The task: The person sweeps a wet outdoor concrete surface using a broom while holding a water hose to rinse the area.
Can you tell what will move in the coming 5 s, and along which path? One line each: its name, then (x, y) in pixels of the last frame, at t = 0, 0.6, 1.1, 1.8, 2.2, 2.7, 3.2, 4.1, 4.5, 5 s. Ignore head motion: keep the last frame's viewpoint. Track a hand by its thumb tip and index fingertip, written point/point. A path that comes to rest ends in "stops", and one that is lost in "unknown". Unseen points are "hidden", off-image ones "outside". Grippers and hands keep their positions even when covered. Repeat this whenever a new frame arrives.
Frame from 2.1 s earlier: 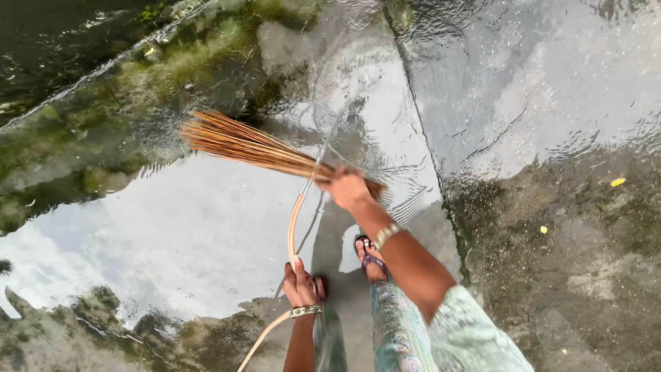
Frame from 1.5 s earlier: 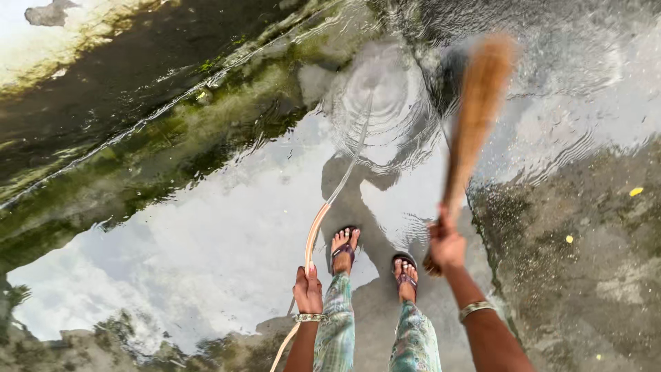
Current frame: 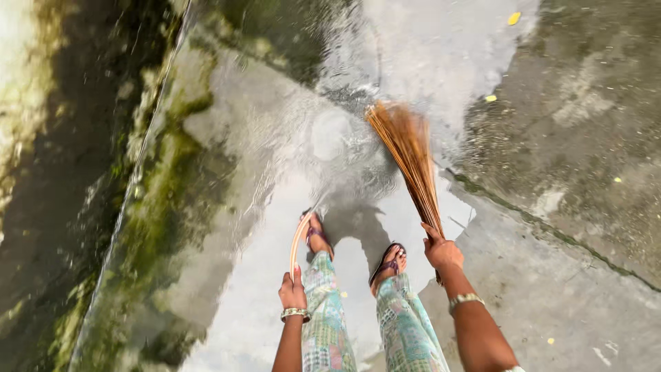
straw stick broom: (413, 176) (493, 216) (523, 253) (539, 365) (451, 168) (489, 228) (504, 129) (547, 156) (525, 285) (527, 238)
orange water hose: (293, 258) (325, 230) (397, 193) (412, 91) (390, 115) (428, 143) (457, 123) (473, 146) (500, 171) (537, 133)
left hand: (296, 266)/(299, 282) (328, 238)/(316, 250) (404, 196)/(381, 200) (420, 94)/(390, 100) (397, 119)/(376, 123) (428, 142)/(408, 152) (455, 125)/(436, 138) (468, 151)/(451, 157) (499, 173)/(481, 177) (534, 137)/(521, 146)
right hand: (421, 242)/(422, 225) (475, 281)/(477, 262) (532, 313)/(522, 294) (482, 366)/outside (411, 158)/(404, 155) (425, 259)/(449, 268) (457, 152)/(466, 151) (494, 174)/(504, 177) (483, 288)/(481, 299) (503, 203)/(497, 212)

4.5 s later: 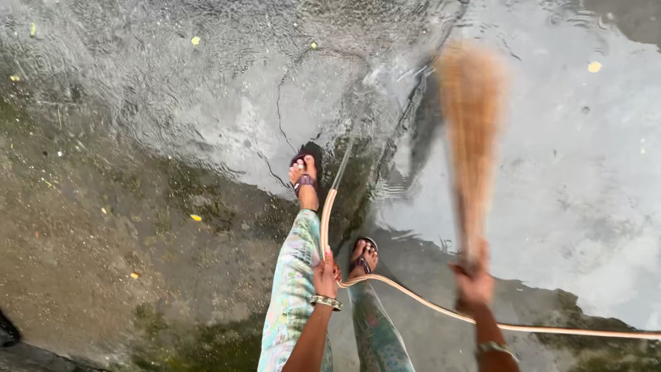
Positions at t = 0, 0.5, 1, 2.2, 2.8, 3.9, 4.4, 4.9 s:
straw stick broom: (471, 165) (420, 101) (271, 58) (364, 29) outside (594, 49) outside outside
orange water hose: (324, 243) (281, 214) (286, 195) (304, 131) (330, 104) (214, 57) outside outside
left hand: (326, 251)/(332, 269) (285, 223)/(295, 239) (287, 205)/(296, 219) (308, 136)/(315, 155) (333, 108)/(346, 132) (156, 2)/(179, 29) outside outside
right hand: (461, 261)/(483, 240) (374, 151)/(386, 151) (340, 163)/(349, 134) (428, 116)/(435, 74) (430, 75)/(453, 39) (548, 50)/(525, 74) (317, 30)/outside (454, 27)/outside

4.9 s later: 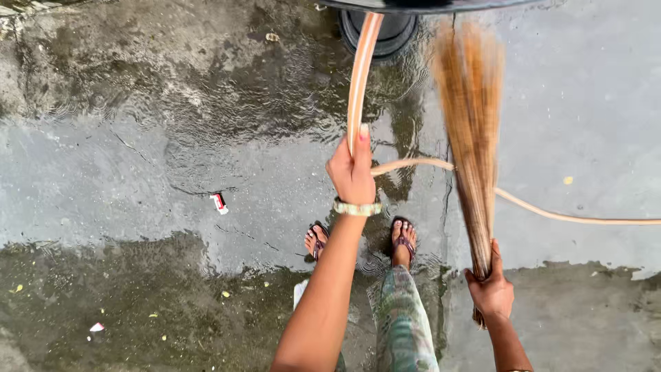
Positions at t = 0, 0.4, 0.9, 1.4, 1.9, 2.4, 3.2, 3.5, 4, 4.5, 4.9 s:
straw stick broom: (473, 165) (539, 156) (411, 111) (415, 152) (487, 154) (275, 168) (308, 79) (245, 82) (273, 67) (226, 113) (245, 91)
orange water hose: (354, 119) (369, 125) (368, 137) (341, 142) (323, 216) (301, 219) (283, 163) (274, 163) (237, 202) (243, 222) (249, 224)
left hand: (358, 135)/(367, 146) (377, 131)/(382, 156) (374, 143)/(377, 166) (349, 156)/(358, 171) (327, 222)/(337, 230) (303, 228)/(313, 239) (281, 171)/(293, 186) (274, 167)/(286, 181) (239, 209)/(251, 217) (242, 228)/(255, 236) (248, 232)/(264, 238)
right hand: (467, 272)/(497, 240) (495, 254)/(518, 239) (406, 137)/(408, 145) (449, 211)/(456, 196) (450, 194)/(455, 199) (350, 235)/(347, 204) (347, 164)/(352, 124) (286, 138)/(283, 103) (268, 128)/(280, 127) (286, 176)/(277, 143) (252, 134)/(259, 118)

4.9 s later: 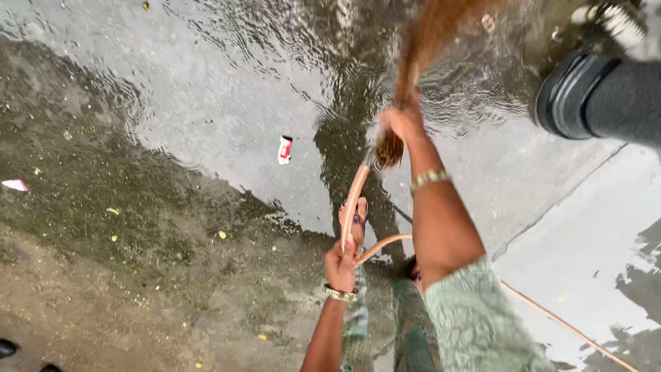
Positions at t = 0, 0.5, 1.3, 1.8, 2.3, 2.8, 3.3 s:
straw stick broom: (418, 62) (459, 128) (459, 234) (324, 237) (361, 173) (299, 226) (389, 170)
orange water hose: (347, 227) (380, 265) (370, 309) (309, 313) (320, 298) (414, 278) (504, 281)
left hand: (346, 240)/(356, 253) (381, 275)/(383, 289) (375, 317)/(382, 328) (315, 317)/(330, 329) (327, 304)/(343, 316) (424, 291)/(440, 305) (517, 303)/(517, 305)
right hand: (388, 115)/(403, 99) (447, 228)/(478, 191) (483, 321)/(498, 281) (323, 296)/(327, 287) (381, 258)/(397, 210) (414, 231)/(373, 207) (489, 165)/(440, 161)

